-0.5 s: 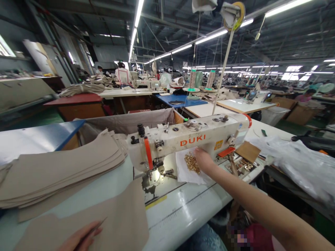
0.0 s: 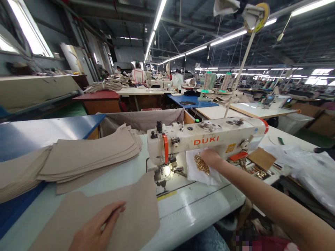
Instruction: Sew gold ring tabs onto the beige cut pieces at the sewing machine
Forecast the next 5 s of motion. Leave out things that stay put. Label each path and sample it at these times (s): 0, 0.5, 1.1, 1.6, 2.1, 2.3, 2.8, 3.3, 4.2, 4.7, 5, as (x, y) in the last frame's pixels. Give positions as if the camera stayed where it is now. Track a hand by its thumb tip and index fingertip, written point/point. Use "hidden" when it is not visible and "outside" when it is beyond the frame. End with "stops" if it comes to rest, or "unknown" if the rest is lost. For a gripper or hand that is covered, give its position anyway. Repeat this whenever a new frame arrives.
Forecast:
small gold ring: hidden hidden (168, 201) (162, 206) (157, 210) (152, 217) (154, 216) (149, 228) (156, 216) (157, 218) (157, 213)
small beige fabric tab: (122, 207) (124, 203) (159, 200) (157, 203) (154, 211) (149, 216) (149, 220) (148, 227) (155, 216) (156, 216) (156, 213)
left hand: (118, 211)/(124, 206) (122, 211)/(126, 204) (157, 203)/(160, 203) (156, 210)/(154, 209) (155, 212)/(150, 212) (154, 216)/(147, 216) (157, 216)/(155, 216) (147, 230)/(147, 228) (156, 218)/(150, 217) (155, 218)/(151, 220) (154, 214)/(151, 217)

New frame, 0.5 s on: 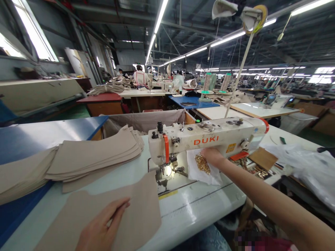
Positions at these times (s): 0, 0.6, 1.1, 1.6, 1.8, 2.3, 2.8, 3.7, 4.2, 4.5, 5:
small gold ring: hidden (169, 200) (162, 205) (158, 208) (153, 215) (155, 215) (150, 226) (157, 214) (158, 216) (158, 211) (158, 203)
small beige fabric tab: (126, 202) (160, 199) (158, 202) (155, 210) (150, 215) (151, 218) (149, 225) (156, 214) (157, 215) (157, 211) (162, 200)
left hand: (124, 210)/(128, 204) (157, 202)/(161, 202) (156, 208)/(155, 207) (155, 210)/(151, 210) (155, 214)/(148, 214) (158, 214)/(156, 214) (148, 228)/(148, 226) (156, 216)/(151, 215) (156, 216)/(152, 218) (155, 213)/(152, 215) (151, 201)/(150, 195)
right hand: (199, 155)/(200, 152) (171, 201)/(164, 203) (162, 204)/(159, 202) (157, 209)/(156, 205) (154, 215)/(154, 212) (153, 215)/(158, 213) (149, 237)/(154, 226) (158, 215)/(160, 217) (159, 215)/(157, 218) (161, 212)/(156, 217) (166, 202)/(163, 208)

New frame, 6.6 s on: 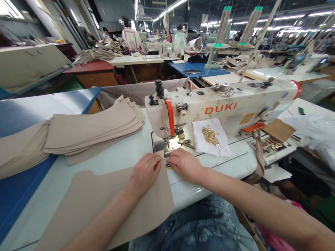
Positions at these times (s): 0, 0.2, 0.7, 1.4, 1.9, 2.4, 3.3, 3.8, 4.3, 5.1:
beige cut fabric panel: (110, 206) (111, 205) (111, 205) (110, 201) (112, 200) (112, 201) (119, 191) (126, 175) (127, 172) (126, 180)
small beige fabric tab: (163, 159) (163, 159) (163, 160) (162, 161) (162, 161) (162, 161) (165, 153) (167, 145) stops
left hand: (159, 160)/(162, 163) (159, 160)/(162, 164) (160, 159)/(162, 164) (160, 160)/(162, 163) (161, 159)/(163, 162) (161, 159)/(163, 163) (165, 154)/(167, 155) (166, 146)/(169, 147) (166, 145)/(168, 147) (166, 148)/(168, 146)
right hand: (170, 163)/(168, 165) (168, 165)/(167, 164) (170, 169)/(168, 167) (164, 178)/(165, 178) (164, 178)/(165, 179) (164, 176)/(164, 175) (167, 162)/(169, 163) (170, 153)/(170, 154) (170, 153)/(170, 154) (170, 156)/(170, 155)

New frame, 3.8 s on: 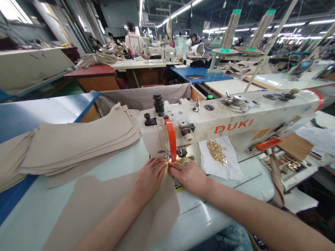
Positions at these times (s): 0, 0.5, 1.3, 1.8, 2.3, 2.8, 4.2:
beige cut fabric panel: (114, 211) (115, 207) (114, 215) (114, 215) (113, 211) (113, 209) outside
left hand: (167, 165)/(170, 165) (167, 165)/(169, 165) (167, 167)/(169, 164) (167, 170)/(170, 166) (166, 168)/(169, 163) (166, 166)/(169, 163) outside
right hand: (171, 173)/(171, 174) (171, 173)/(171, 174) (171, 177)/(171, 176) (170, 179)/(171, 178) (169, 175)/(171, 175) (170, 175)/(171, 175) (168, 209)/(157, 199)

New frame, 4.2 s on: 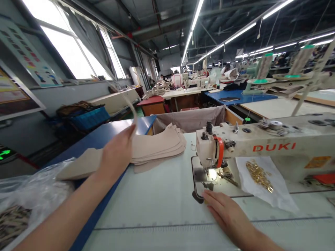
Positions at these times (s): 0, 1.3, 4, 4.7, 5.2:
beige cut fabric panel: (130, 109) (153, 145) stops
beige cut fabric panel: (84, 165) hidden (156, 205) stops
small beige fabric tab: hidden hidden (212, 197) (198, 183) (199, 185)
right hand: (212, 206)/(203, 195) (209, 208)/(202, 202) (213, 198)/(213, 198) (247, 156)/(248, 152) unknown

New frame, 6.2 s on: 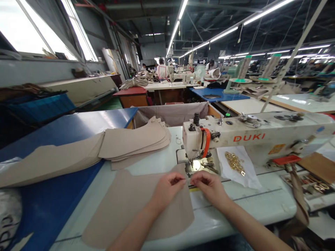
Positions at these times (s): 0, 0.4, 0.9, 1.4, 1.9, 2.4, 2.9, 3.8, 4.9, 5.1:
small gold ring: (189, 180) (191, 177) (186, 177) (187, 177) (187, 176) (187, 179) (184, 185) (187, 181) (186, 178) (181, 176)
small beige fabric tab: (186, 180) (187, 178) (184, 178) (185, 177) (185, 176) (184, 178) (183, 184) (187, 181) (189, 176) (184, 172)
left hand: (186, 181)/(186, 183) (187, 181)/(186, 184) (184, 181)/(185, 184) (183, 181)/(185, 184) (184, 179)/(185, 181) (184, 174)/(185, 177) (187, 185)/(185, 186) (188, 183)/(183, 181) (181, 184)/(182, 171) (181, 187)/(181, 172)
right hand: (193, 180)/(192, 182) (193, 178)/(190, 176) (193, 177)/(186, 176) (192, 178)/(186, 175) (193, 177)/(189, 173) (188, 179)/(189, 178) (185, 184)/(186, 183) (189, 182)/(191, 186) (193, 179)/(191, 181) (188, 178)/(188, 181)

